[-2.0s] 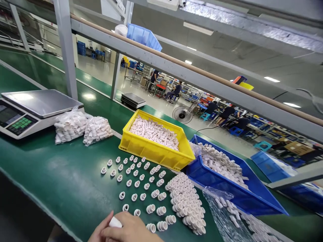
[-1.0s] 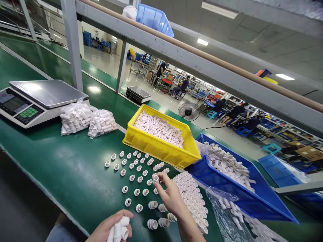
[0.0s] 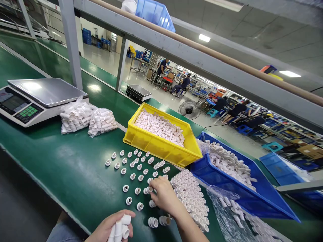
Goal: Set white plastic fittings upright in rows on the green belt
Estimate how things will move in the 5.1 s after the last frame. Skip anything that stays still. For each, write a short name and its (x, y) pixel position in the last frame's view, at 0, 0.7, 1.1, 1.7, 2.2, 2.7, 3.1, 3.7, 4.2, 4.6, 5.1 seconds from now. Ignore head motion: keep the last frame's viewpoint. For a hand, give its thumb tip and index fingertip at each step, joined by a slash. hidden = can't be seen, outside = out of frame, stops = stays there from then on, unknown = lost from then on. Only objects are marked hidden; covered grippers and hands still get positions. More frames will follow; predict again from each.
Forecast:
handful of white plastic fittings: (120, 231) (120, 233) (120, 234) (120, 232) (121, 233) (120, 234) (117, 235) (123, 232) (119, 237) (117, 238) (117, 240)
white plastic fitting: hidden (127, 222) (126, 221) (159, 172) stops
white plastic fitting: hidden hidden hidden hidden hidden (121, 231) (124, 227) (153, 180) stops
white plastic fitting: hidden hidden hidden hidden hidden hidden hidden hidden (128, 230) (128, 227) (140, 215)
left hand: (125, 211)/(134, 216) (126, 213)/(131, 222) (127, 216)/(132, 229) (127, 215)/(131, 227) (128, 215)/(130, 228) (127, 212)/(129, 228) (125, 211)/(129, 226) (129, 226)/(129, 228) (129, 223)/(130, 227) (127, 224)/(128, 226) (128, 224)/(127, 231)
right hand: (154, 192)/(152, 191) (146, 203)/(141, 197) (128, 226)/(127, 221) (162, 172)/(159, 170) (159, 173)/(159, 174) (142, 194)/(145, 195) (125, 232)/(128, 226) (157, 179)/(156, 181) (156, 178)/(154, 177) outside/(133, 226) (142, 219)/(135, 210)

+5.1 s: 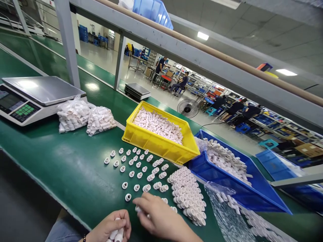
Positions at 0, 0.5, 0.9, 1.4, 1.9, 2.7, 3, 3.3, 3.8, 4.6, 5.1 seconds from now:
handful of white plastic fittings: (117, 235) (116, 235) (117, 233) (113, 234) (117, 237) (115, 237) (111, 238) (108, 240) outside stops
white plastic fitting: (139, 210) (140, 201) stops
white plastic fitting: hidden hidden (116, 227) (115, 227) (138, 186) stops
white plastic fitting: hidden hidden hidden hidden (118, 235) (116, 235) (115, 231) (111, 234) (132, 193) (127, 197) (129, 196)
left hand: (127, 219)/(126, 226) (127, 218)/(126, 227) (124, 204)/(127, 222) (119, 200)/(132, 217) (122, 201)/(130, 223) (122, 201)/(129, 223) (121, 199)/(128, 219) (119, 199)/(127, 208) (119, 199)/(130, 219) (120, 198)/(130, 219) (121, 197)/(123, 214)
right hand: (141, 214)/(134, 205) (146, 204)/(144, 207) (143, 205)/(142, 205) (116, 227)/(112, 228) (139, 188)/(140, 192) (140, 188)/(142, 190) (127, 212)/(130, 209) (110, 234)/(111, 231) (133, 195)/(133, 194) (129, 199)/(130, 200) (114, 219)/(116, 221)

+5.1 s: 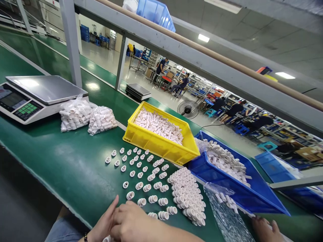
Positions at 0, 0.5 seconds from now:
right hand: (116, 218)/(118, 219) (124, 211)/(126, 205)

